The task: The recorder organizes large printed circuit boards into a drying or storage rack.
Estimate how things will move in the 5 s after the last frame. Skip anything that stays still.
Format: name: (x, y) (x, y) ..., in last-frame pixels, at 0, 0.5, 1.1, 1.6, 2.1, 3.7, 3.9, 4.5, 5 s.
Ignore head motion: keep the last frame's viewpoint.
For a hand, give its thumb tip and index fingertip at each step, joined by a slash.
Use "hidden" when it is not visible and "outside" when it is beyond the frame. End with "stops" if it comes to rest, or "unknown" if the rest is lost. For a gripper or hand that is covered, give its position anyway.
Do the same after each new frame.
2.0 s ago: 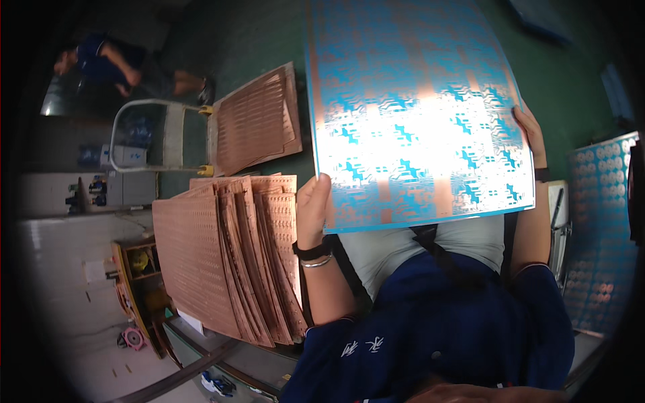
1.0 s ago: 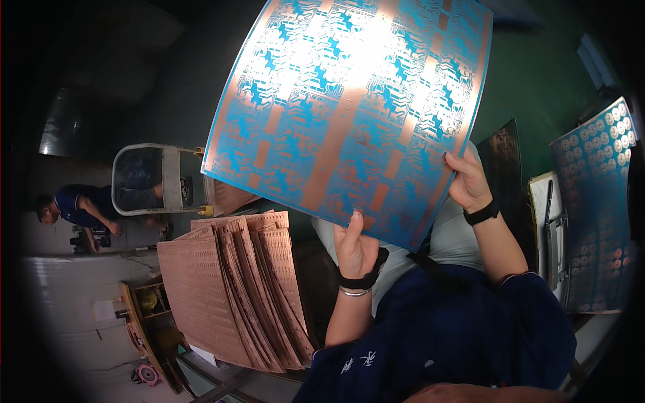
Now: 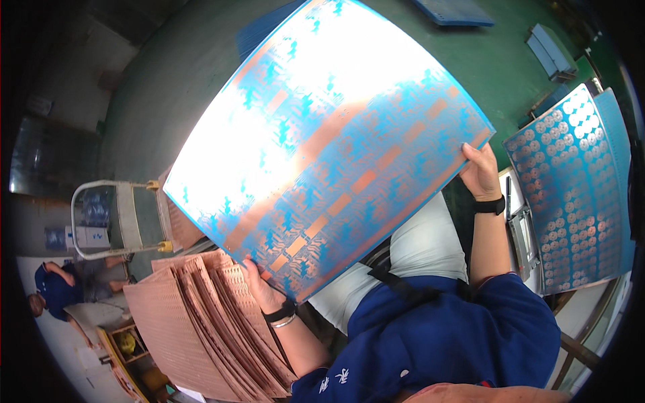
blue circuit board with copper traces: (324, 146) (322, 130) (316, 101) (252, 148) (267, 147) (265, 149) (262, 147) (273, 143) hidden
left hand: (245, 261)/(250, 250) (245, 262)/(254, 255) (288, 230)/(297, 222) (317, 239)/(319, 237) stops
right hand: (468, 145)/(460, 121) (462, 150)/(455, 124) (352, 217)/(348, 190) (286, 174)/(275, 148) (290, 154)/(279, 120) (290, 156)/(274, 125) (286, 157)/(271, 124) (281, 163)/(273, 138) (406, 141)/(406, 124)

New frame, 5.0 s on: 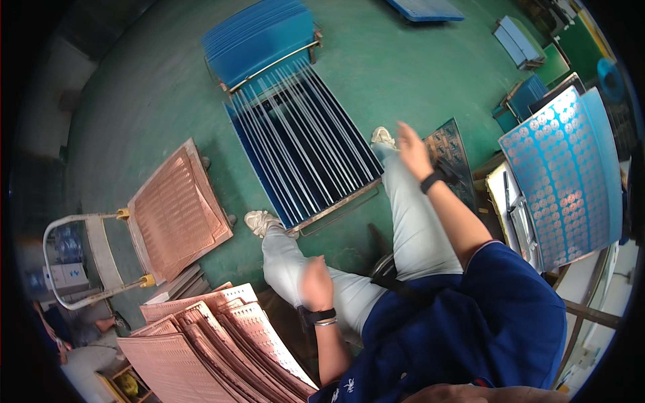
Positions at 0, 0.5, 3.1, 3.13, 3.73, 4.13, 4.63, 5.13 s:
blue circuit board with copper traces: (450, 161) (443, 167) (321, 185) (319, 188) (317, 180) (370, 134) (271, 207) (222, 194)
left hand: (322, 263)/(322, 259) (323, 259)/(323, 255) (299, 308)/(257, 284) (303, 307)/(260, 283) (289, 291)/(267, 270) (344, 290)/(342, 287) (327, 264)/(328, 254) (361, 274)/(357, 261)
right hand: (402, 145)/(401, 127) (456, 201)/(470, 196) (459, 144)/(463, 137) (459, 144)/(464, 141) (457, 128)/(459, 127) (505, 36)/(471, 32) (406, 26)/(375, 22) (246, 163)/(238, 149)

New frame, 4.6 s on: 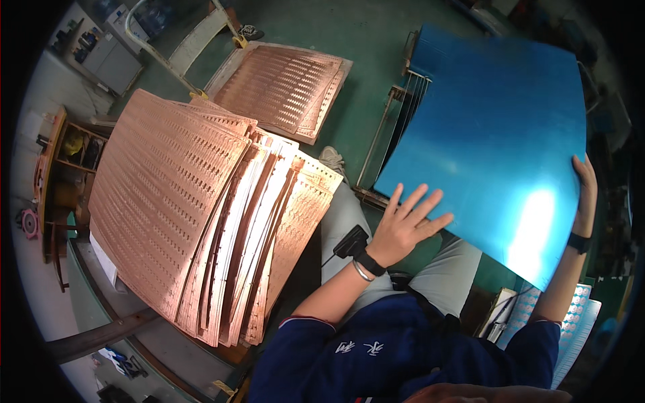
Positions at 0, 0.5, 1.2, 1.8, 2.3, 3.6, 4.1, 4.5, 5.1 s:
blue circuit board with copper traces: (499, 151) (409, 118) (417, 137) (397, 124) (393, 122) (386, 131) (393, 134) (388, 140) hidden
metal rack of blue boards: (398, 131) (398, 131) (398, 131) (398, 131) (398, 131) (398, 131) (398, 131) (398, 131) (431, 148)
left hand: (425, 221)/(444, 213) (394, 261)/(401, 250) (407, 264)/(413, 254) (411, 258)/(417, 249) (408, 251)/(414, 244) (387, 182)/(384, 165) (392, 180)/(393, 167) (386, 196)/(371, 182) (353, 215)/(370, 219)
right hand: (574, 158)/(566, 145) (422, 119)/(426, 107) (435, 119)/(446, 101) (406, 115)/(418, 92) (403, 116)/(416, 92) (399, 114)/(406, 93) (409, 122)/(417, 104) (398, 138)/(409, 120) (447, 241)/(452, 228)

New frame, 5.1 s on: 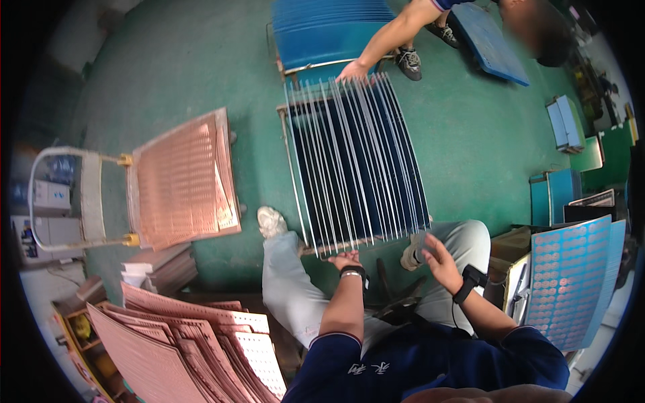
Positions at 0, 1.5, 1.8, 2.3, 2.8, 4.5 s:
metal rack of blue boards: (355, 166) (471, 59) (467, 33) (472, 19) (478, 11) (479, 15)
left hand: (325, 259)/(342, 254) (454, 107)/(462, 105) (461, 72)/(475, 78) (493, 58)/(497, 56) (506, 40)/(507, 39) (545, 127)/(544, 125)
right hand: (427, 256)/(427, 237) (535, 165)/(532, 157) (545, 139)/(541, 136) (576, 104)/(572, 102) (568, 76)/(564, 76) (517, 52)/(512, 54)

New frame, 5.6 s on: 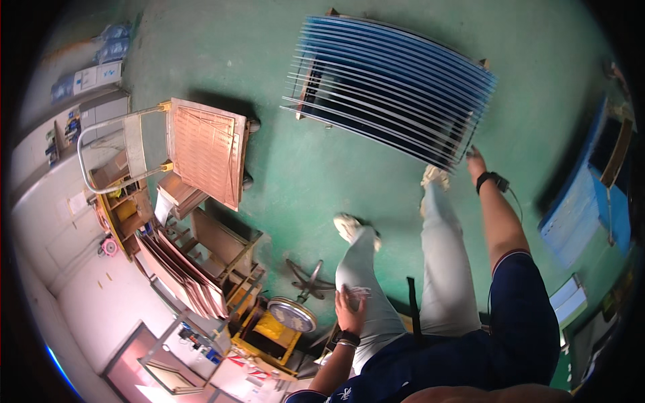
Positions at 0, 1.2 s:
metal rack of blue boards: (388, 91) (353, 142)
left hand: (364, 299)/(341, 286) (283, 279)/(284, 273)
right hand: (468, 153)/(469, 145) (369, 197)/(366, 197)

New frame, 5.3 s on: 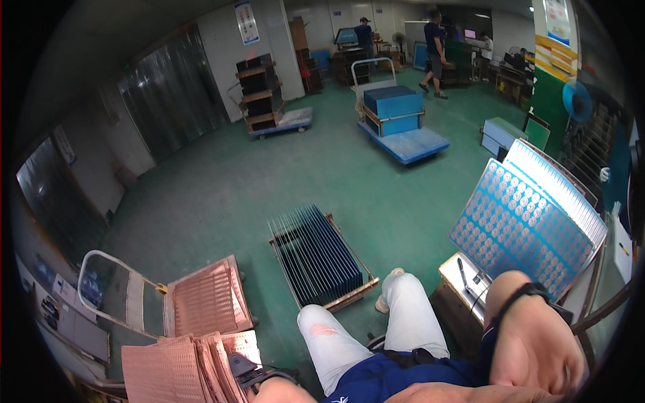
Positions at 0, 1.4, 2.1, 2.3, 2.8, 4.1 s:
left hand: outside (287, 327)/(287, 328) (285, 335)/(285, 338) stops
right hand: (531, 400)/outside (378, 270)/(371, 262) (352, 266)/(353, 266) (358, 267)/(356, 259) (359, 271)/(361, 269) (357, 267)/(362, 269)

